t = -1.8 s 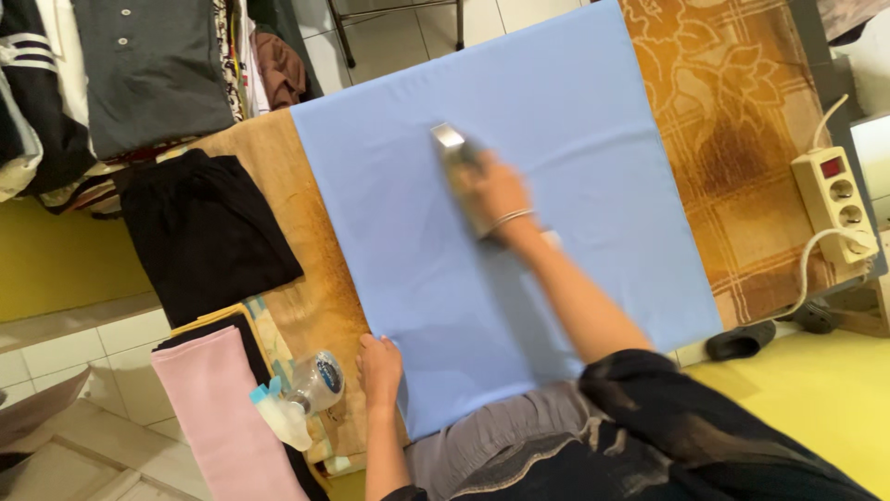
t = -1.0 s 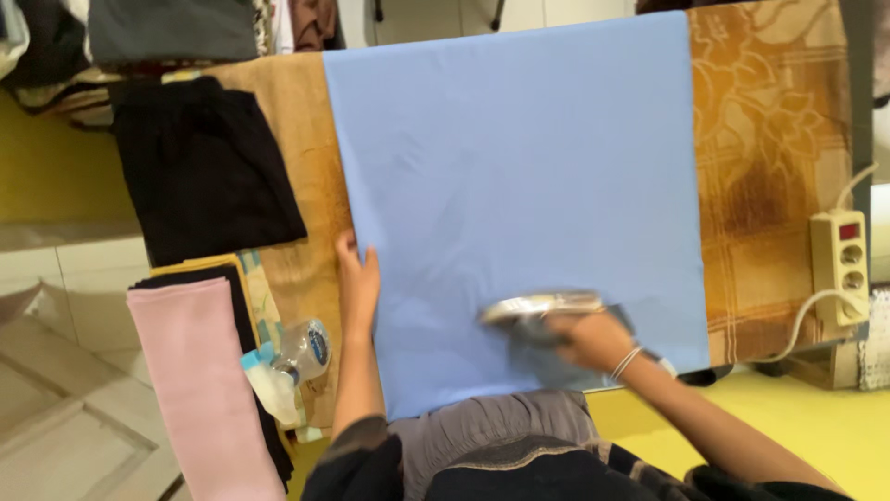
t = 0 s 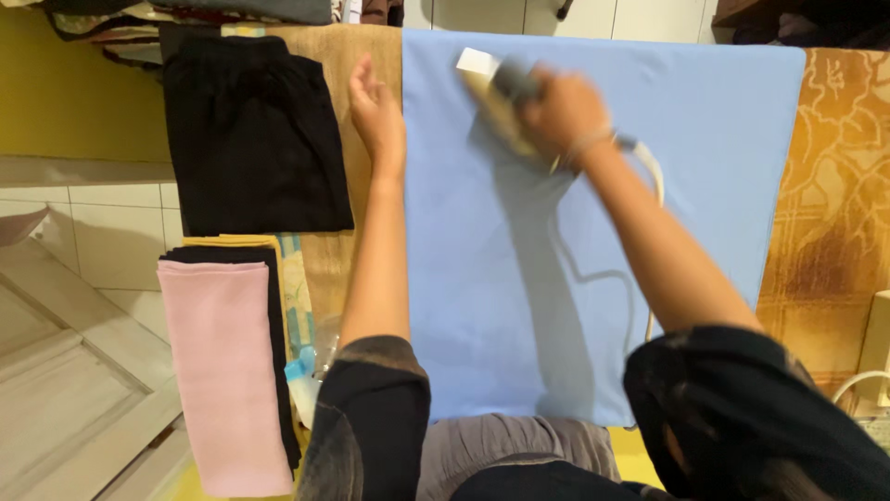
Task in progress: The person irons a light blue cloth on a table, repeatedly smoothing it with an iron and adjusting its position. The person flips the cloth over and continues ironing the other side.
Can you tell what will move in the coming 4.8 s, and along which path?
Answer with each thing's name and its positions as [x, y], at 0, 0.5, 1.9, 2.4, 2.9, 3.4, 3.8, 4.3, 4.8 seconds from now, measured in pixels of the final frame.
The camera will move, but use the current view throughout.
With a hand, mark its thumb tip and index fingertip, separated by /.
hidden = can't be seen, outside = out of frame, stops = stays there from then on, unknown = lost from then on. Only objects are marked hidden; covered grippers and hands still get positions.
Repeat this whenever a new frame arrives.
clothes iron: [515, 106] [473, 276] [600, 166] [483, 246] [788, 274] [626, 309] [427, 411] [677, 422] [697, 460]
light blue cloth: [584, 234] [584, 234] [584, 234] [584, 234] [584, 234] [584, 234] [584, 234] [562, 312] [571, 373]
left hand: [381, 86]/[371, 58] [344, 119]/[333, 94] [419, 229]/[400, 200] [405, 311]/[398, 295] [395, 325]/[393, 323] [399, 334]/[396, 326] [394, 414]/[392, 413] [391, 457]/[383, 447] [388, 462]/[380, 452]
right hand: [530, 107]/[534, 93] [469, 290]/[460, 281] [611, 161]/[616, 147] [472, 242]/[487, 228] [807, 256]/[823, 254] [639, 300]/[646, 284] [404, 408]/[421, 385] [687, 408]/[697, 399] [705, 448]/[713, 434]

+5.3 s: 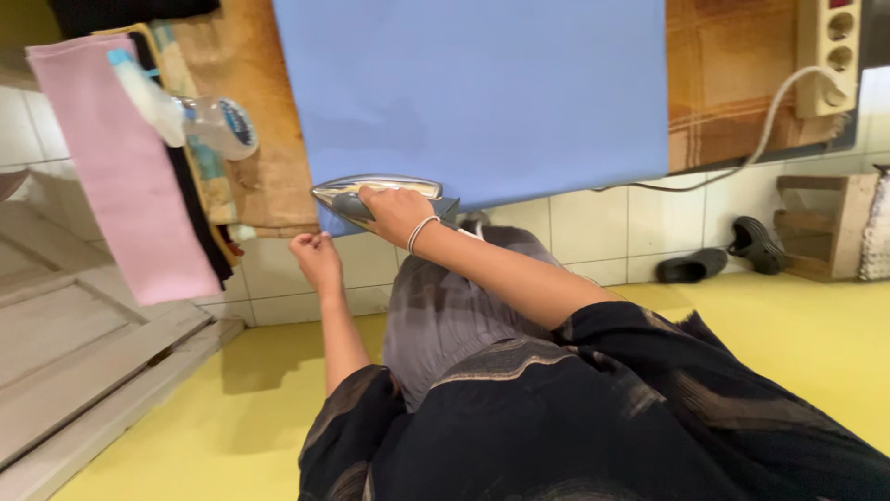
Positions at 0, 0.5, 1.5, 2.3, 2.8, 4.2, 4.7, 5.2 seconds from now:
clothes iron: [382, 203] [623, 120] [720, 75] stops
light blue cloth: [476, 92] [470, 97] [471, 132] [479, 155] [489, 157] outside outside outside
left hand: [324, 233]/[310, 236] [322, 234]/[312, 239] [360, 261]/[349, 258] [413, 310]/[401, 309] [370, 276]/[370, 269] outside outside [292, 83]/[301, 89]
right hand: [364, 216]/[373, 192] [639, 116]/[653, 108] [634, 195]/[639, 188] [581, 268]/[589, 264] [650, 208]/[645, 203] outside outside [689, 7]/[678, 16]

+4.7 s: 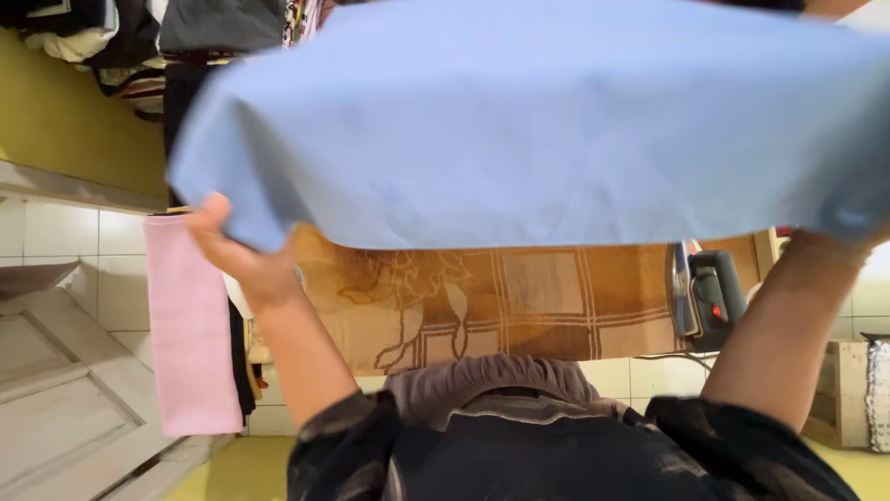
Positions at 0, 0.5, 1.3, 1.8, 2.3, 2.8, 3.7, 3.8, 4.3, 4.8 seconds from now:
clothes iron: [706, 296] [706, 296] [706, 296] [706, 296] [706, 296] [706, 296] [575, 308] [547, 325] [641, 279] [592, 341]
light blue cloth: [521, 132] [491, 179] [504, 227] [502, 261] [502, 273] [494, 289] stops
left hand: [232, 203]/[205, 171] [346, 275]/[351, 273] [345, 322]/[338, 328] [351, 351]/[343, 357] [355, 359]/[346, 368] [342, 380]/[334, 379] [416, 344]/[377, 328] stops
right hand: [849, 139]/[830, 111] [667, 254]/[661, 255] [665, 307]/[675, 306] [661, 332]/[669, 330] [659, 344]/[670, 342] [691, 330]/[715, 319] [593, 328]/[607, 315] [563, 343]/[577, 330] [649, 284]/[668, 284] [601, 355]/[616, 348]

